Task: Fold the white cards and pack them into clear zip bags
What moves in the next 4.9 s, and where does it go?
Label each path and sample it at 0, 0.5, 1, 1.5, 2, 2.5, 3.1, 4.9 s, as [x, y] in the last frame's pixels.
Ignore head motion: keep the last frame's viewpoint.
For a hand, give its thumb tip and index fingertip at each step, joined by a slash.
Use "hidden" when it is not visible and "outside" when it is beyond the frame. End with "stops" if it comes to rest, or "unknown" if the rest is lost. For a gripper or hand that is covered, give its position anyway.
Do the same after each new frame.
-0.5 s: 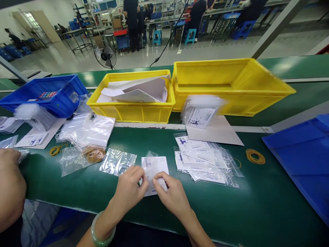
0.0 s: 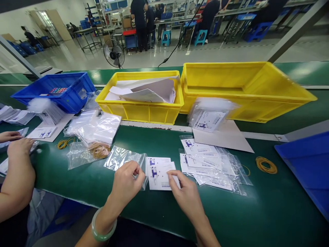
clear zip bag: [140, 175] [152, 172] [151, 176] [169, 190] [170, 193] [192, 188] [214, 165] [214, 165]
white printed card: [162, 176] [169, 181] [153, 177] [168, 191] [170, 193] [191, 188] [212, 165] [212, 165]
white printed card: [157, 162] [157, 162] [157, 162] [157, 162] [157, 162] [166, 167] [171, 179] [151, 181]
clear zip bag: [123, 158] [123, 158] [123, 158] [123, 158] [123, 158] [123, 158] [123, 158] [143, 170]
left hand: [137, 169]/[137, 178] [148, 171]/[149, 181] [149, 172]/[147, 184] [155, 177]/[153, 162] [163, 185]/[160, 192] [171, 175]/[168, 159] [171, 191]/[169, 163] [141, 180]/[142, 185]
right hand: [172, 176]/[168, 179] [176, 191]/[169, 180] [172, 192]/[168, 174] [172, 187]/[165, 187] [174, 192]/[168, 199] [214, 173]/[207, 176] [177, 173]/[173, 170] unknown

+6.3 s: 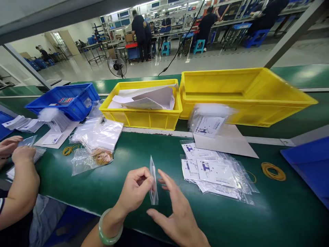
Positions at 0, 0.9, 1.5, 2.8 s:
white printed card: [153, 182] [197, 185] [207, 189] hidden
clear zip bag: [153, 180] [208, 183] [216, 186] hidden
pile of bagged cards: [215, 172] [215, 172] [217, 179] [188, 179]
left hand: [154, 177]/[150, 189] [203, 158]/[201, 151] [210, 180]/[203, 160] [194, 184]/[183, 157]
right hand: [155, 200]/[160, 176] [230, 183]/[218, 177] [206, 193]/[227, 185] [203, 186]/[222, 170]

